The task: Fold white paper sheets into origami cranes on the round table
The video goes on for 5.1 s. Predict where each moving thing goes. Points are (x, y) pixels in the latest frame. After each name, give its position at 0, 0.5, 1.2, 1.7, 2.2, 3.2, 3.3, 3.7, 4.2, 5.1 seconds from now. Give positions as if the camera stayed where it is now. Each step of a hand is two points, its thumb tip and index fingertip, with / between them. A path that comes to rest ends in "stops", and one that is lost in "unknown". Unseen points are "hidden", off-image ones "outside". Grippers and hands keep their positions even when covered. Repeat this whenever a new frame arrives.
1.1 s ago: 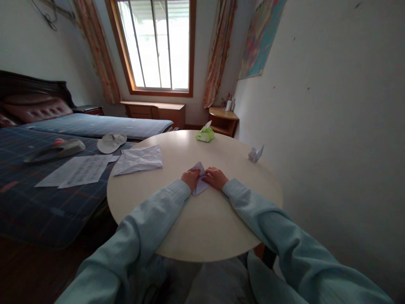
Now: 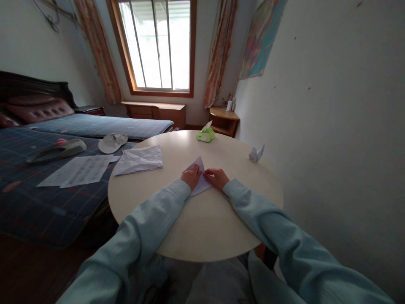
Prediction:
partly folded white paper: (201, 177) (201, 177) (202, 179) (202, 180) (200, 185) (204, 171) (204, 171) (204, 172) (206, 171) (208, 171)
left hand: (201, 172)/(198, 170) (200, 171)/(198, 170) (202, 174)/(200, 171) (203, 173)/(203, 171) (204, 173)/(204, 171) (196, 175)/(194, 172) (195, 176)/(194, 172) (194, 174)/(193, 173) (198, 176)/(199, 178) (204, 179)/(209, 178)
right hand: (204, 175)/(203, 176) (205, 175)/(204, 177) (205, 174)/(206, 177) (205, 174)/(206, 177) (204, 176)/(204, 178) (211, 173)/(212, 171) stops

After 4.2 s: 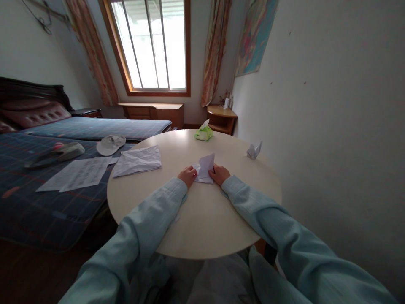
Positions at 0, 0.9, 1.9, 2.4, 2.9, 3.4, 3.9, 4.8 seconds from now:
partly folded white paper: (204, 170) (207, 170) (209, 169) (209, 170) (209, 170) (209, 171) (208, 172) (202, 178)
left hand: (196, 175)/(198, 177) (203, 178)/(208, 176) (200, 181)/(211, 182) (199, 181)/(209, 183) (199, 181)/(209, 183) (199, 181)/(209, 183) (200, 181)/(209, 183) (194, 175)/(196, 167)
right hand: (209, 171)/(211, 169) (209, 168)/(211, 169) (215, 168)/(214, 162) (213, 169)/(215, 163) (213, 169)/(214, 164) (208, 168)/(210, 170) (210, 171)/(211, 169) (207, 174)/(204, 163)

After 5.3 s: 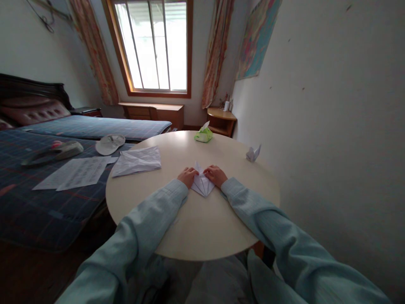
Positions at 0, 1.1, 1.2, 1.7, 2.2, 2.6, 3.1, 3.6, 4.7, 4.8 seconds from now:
partly folded white paper: (201, 182) (204, 175) (204, 174) (194, 163) (202, 173) (202, 170) (204, 174) (205, 177) stops
left hand: (194, 175)/(199, 175) (209, 189)/(205, 177) (208, 188)/(204, 176) (189, 163)/(191, 166) (199, 171)/(199, 172) (197, 170)/(197, 173) (199, 169)/(191, 157) (205, 189)/(205, 175) stops
right hand: (206, 175)/(204, 174) (207, 173)/(209, 164) (207, 172)/(209, 164) (210, 164)/(209, 163) (209, 166)/(212, 160) (212, 161)/(205, 166) (210, 169)/(208, 164) (207, 175)/(206, 164) (206, 175)/(204, 171) (206, 175)/(203, 172)

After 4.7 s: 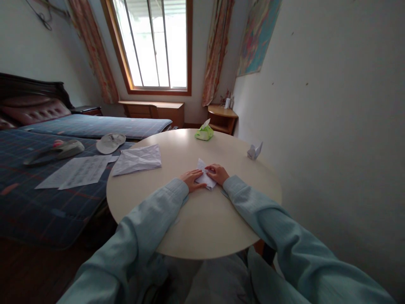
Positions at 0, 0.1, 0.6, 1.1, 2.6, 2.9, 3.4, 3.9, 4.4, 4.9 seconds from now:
partly folded white paper: (204, 177) (204, 177) (204, 177) (203, 178) (201, 174) (196, 171) (195, 172) (195, 171) (197, 172) (198, 173)
left hand: (206, 186)/(204, 173) (207, 185)/(204, 173) (207, 191)/(204, 173) (201, 177)/(202, 173) (204, 182)/(205, 169) (201, 179)/(199, 166) (196, 175)/(197, 165) (197, 176)/(196, 165) (199, 178)/(206, 173) (199, 181)/(206, 178)

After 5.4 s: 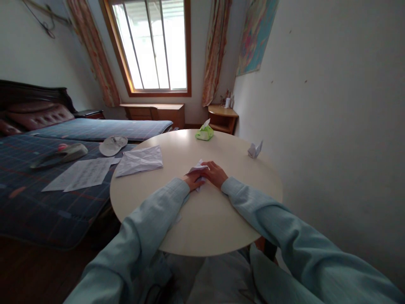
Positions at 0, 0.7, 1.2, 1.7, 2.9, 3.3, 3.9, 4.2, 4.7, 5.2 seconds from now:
left hand: (203, 182)/(207, 174) (203, 184)/(205, 170) (203, 184)/(206, 172) (204, 184)/(207, 173) (199, 175)/(198, 175) (200, 174)/(200, 172) (200, 172)/(196, 173) (200, 173)/(198, 171) (200, 173)/(197, 172) (198, 170)/(195, 172)

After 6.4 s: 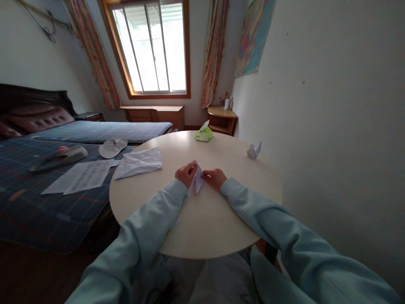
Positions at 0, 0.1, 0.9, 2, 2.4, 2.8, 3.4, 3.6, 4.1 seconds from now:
partly folded white paper: (197, 177) (196, 178) (195, 185) (200, 168) (199, 168) (202, 167) (206, 167) stops
left hand: (197, 167)/(196, 166) (196, 166)/(196, 165) (199, 172)/(199, 173) (195, 177)/(192, 166) (196, 178)/(193, 166) (194, 174)/(191, 167) (197, 178)/(200, 176) (200, 181)/(204, 179) (200, 180)/(203, 175)
right hand: (202, 177)/(203, 178) (202, 177)/(203, 179) (201, 179)/(203, 180) (208, 170)/(208, 156) (204, 173)/(196, 166) (202, 177)/(198, 176) (202, 174)/(201, 176) (204, 172)/(205, 172) (206, 174)/(202, 173)

